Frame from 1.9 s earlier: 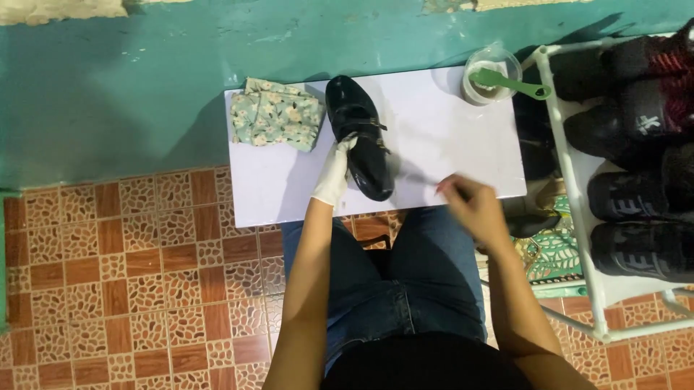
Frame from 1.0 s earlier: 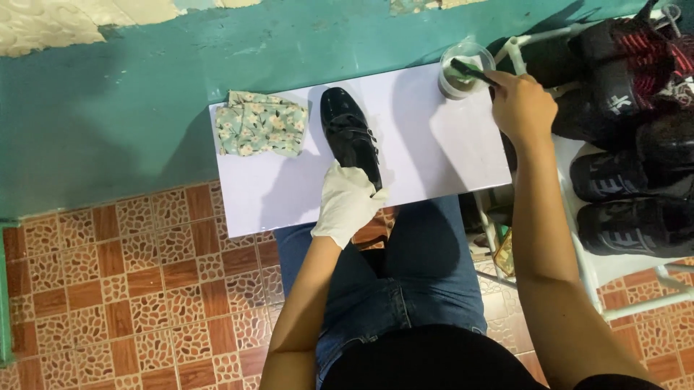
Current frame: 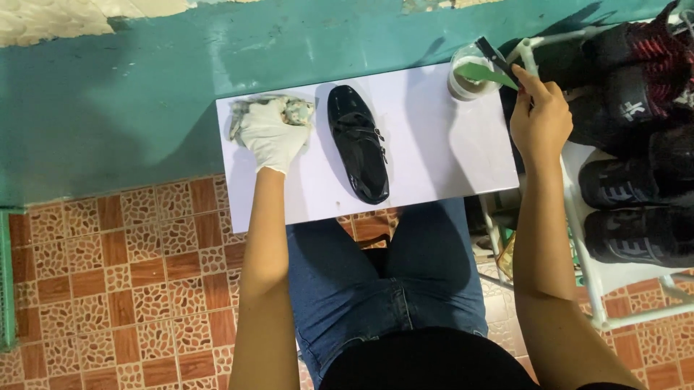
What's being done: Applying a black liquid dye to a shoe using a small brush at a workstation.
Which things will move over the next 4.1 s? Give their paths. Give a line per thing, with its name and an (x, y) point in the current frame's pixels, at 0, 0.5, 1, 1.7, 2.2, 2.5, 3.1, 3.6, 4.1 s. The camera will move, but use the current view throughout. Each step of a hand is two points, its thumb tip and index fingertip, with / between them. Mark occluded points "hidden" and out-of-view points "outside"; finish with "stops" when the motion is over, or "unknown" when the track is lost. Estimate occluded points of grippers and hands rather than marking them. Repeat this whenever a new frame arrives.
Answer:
black patent strap shoe: (359, 144) (359, 144) (359, 144) (359, 144) (359, 144) (359, 144) (359, 144) (356, 139) (355, 160)
small black brush: (500, 61) (493, 78) (492, 79) (497, 80) (490, 79) (494, 76) (526, 67) (449, 122) (422, 178)
green floral cloth: (271, 114) (292, 154) (333, 216) (272, 170) (270, 177) (270, 177) (276, 176) stops
left hand: (310, 122)/(289, 117) (330, 150)/(315, 161) (372, 225)/(356, 239) (294, 153)/(281, 154) (309, 162)/(295, 167) (297, 154)/(286, 168) (341, 155)/(341, 155) (382, 201)/(373, 196) (378, 202)/(367, 196)
right hand: (527, 90)/(517, 67) (519, 104)/(508, 85) (518, 109)/(507, 89) (522, 108)/(512, 87) (514, 108)/(504, 89) (519, 105)/(508, 84) (534, 101)/(533, 85) (474, 149)/(465, 145) (442, 186)/(435, 192)

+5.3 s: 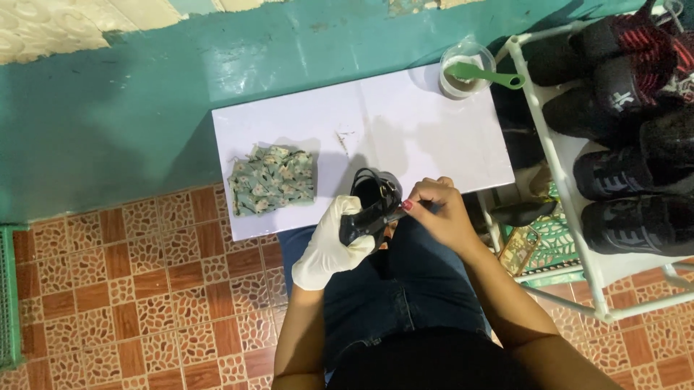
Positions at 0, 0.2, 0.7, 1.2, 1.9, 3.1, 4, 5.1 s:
black patent strap shoe: (370, 207) (363, 217) (362, 212) (363, 207) (353, 199) (338, 202) (352, 184) (355, 184)
small black brush: (395, 213) (388, 209) (389, 214) (392, 230) (393, 211) (407, 165) (393, 209) (397, 203)
left hand: (364, 208)/(343, 222) (349, 205)/(337, 217) (301, 211)/(337, 225) (300, 213)/(331, 222) (289, 204)/(310, 210) (291, 195)/(313, 201) (305, 211)/(328, 194) (307, 210)/(339, 182)
right hand: (398, 200)/(412, 219) (401, 195)/(412, 212) (399, 202)/(410, 218) (397, 218)/(410, 230) (405, 198)/(416, 215) (426, 167)/(426, 179) (412, 219)/(404, 205) (411, 214)/(401, 206)

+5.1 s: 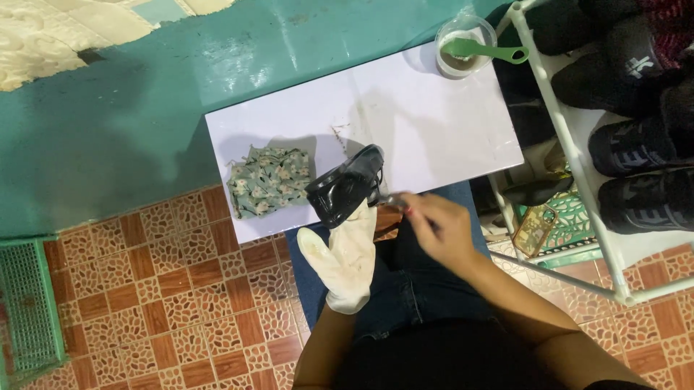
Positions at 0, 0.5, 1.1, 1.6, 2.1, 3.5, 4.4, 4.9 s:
black patent strap shoe: (347, 185) (348, 184) (361, 187) (361, 187) (373, 194) (340, 186) (363, 179) (361, 182)
small black brush: (393, 200) (387, 213) (400, 198) (396, 214) (399, 214) (374, 218) (390, 209) (398, 204)
left hand: (295, 220)/(325, 189) (301, 218)/(334, 186) (340, 214)/(351, 211) (341, 208)/(360, 216) (349, 206)/(350, 178) (326, 207)/(328, 174) (365, 201)/(367, 170) (367, 202)/(372, 170)
right hand: (407, 211)/(397, 203) (403, 220)/(392, 210) (419, 190)/(418, 204) (401, 214)/(410, 223) (406, 210)/(416, 222) (383, 216)/(390, 230) (390, 210)/(393, 224) (406, 210)/(406, 224)

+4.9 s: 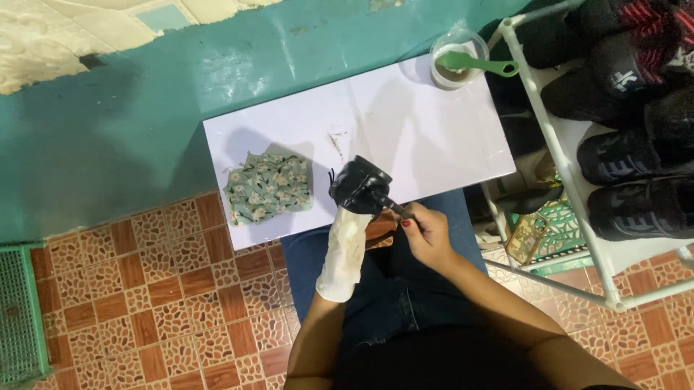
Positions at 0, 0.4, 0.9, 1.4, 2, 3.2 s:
black patent strap shoe: (360, 186) (347, 187) (343, 188) (342, 195) (390, 230) (392, 234)
small black brush: (396, 209) (391, 204) (389, 208) (387, 221) (430, 266) (455, 217)
left hand: (366, 206)/(372, 175) (344, 190)/(331, 170) (310, 199)/(290, 180) (341, 185)/(328, 162) (386, 236)/(385, 238) (390, 233)/(387, 240)
right hand: (403, 215)/(403, 230) (401, 215)/(400, 228) (395, 214)/(398, 231) (401, 229)/(399, 244) (461, 219)/(484, 243) (487, 174)/(511, 195)

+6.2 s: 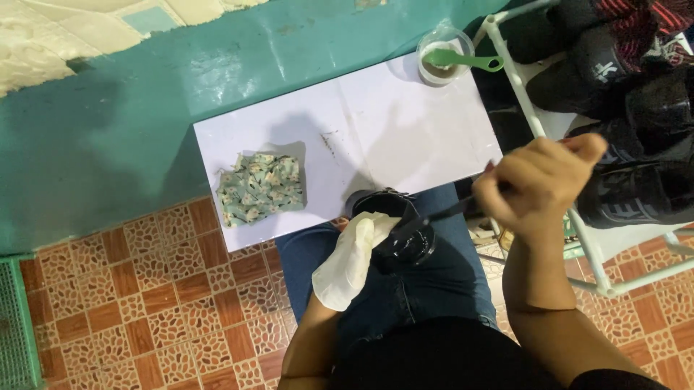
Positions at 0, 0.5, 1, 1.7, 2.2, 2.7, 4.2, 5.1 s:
black patent strap shoe: (397, 227) (393, 228) (374, 231) (352, 222) (349, 220) (312, 194) (315, 201) (321, 186)
small black brush: (439, 216) (449, 210) (421, 195) (398, 199) (404, 203) (455, 74) (468, 39) (378, 169)
left hand: (373, 229)/(394, 212) (363, 228)/(404, 221) (325, 227)/(370, 232) (272, 222)/(323, 247) (265, 227)/(301, 240) (259, 223)/(278, 203) (318, 214)/(300, 200) (318, 205)/(316, 208)
right hand: (494, 164)/(497, 189) (486, 157)/(495, 184) (455, 154)/(469, 178) (412, 167)/(424, 191) (414, 170)/(423, 192) (475, 109)/(472, 87) (495, 75)/(482, 51) (399, 183)/(393, 183)

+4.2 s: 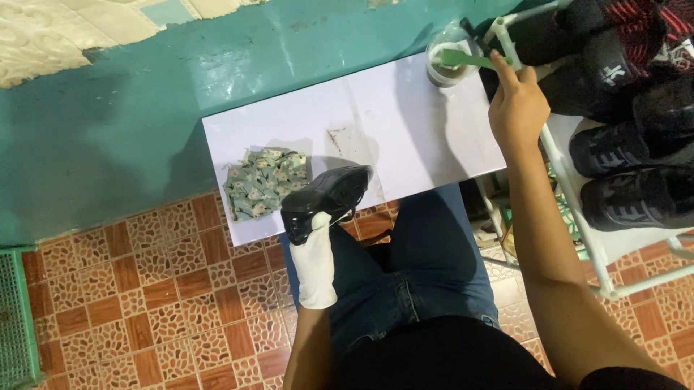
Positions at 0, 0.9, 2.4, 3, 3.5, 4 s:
black patent strap shoe: (324, 200) (328, 186) (343, 201) (341, 201) (350, 204) (351, 203)
small black brush: (479, 44) (387, 171) (391, 184) (397, 182) (396, 188) (400, 184)
left hand: (327, 213)/(309, 199) (325, 205)/(322, 208) (337, 237)/(347, 238) (348, 241)/(341, 236) (362, 242)/(347, 230) (364, 243)/(348, 228)
right hand: (505, 81)/(493, 56) (407, 185)/(401, 185) (420, 204)/(410, 199) (421, 201)/(408, 196) (423, 199)/(411, 190) (433, 200)/(413, 186)

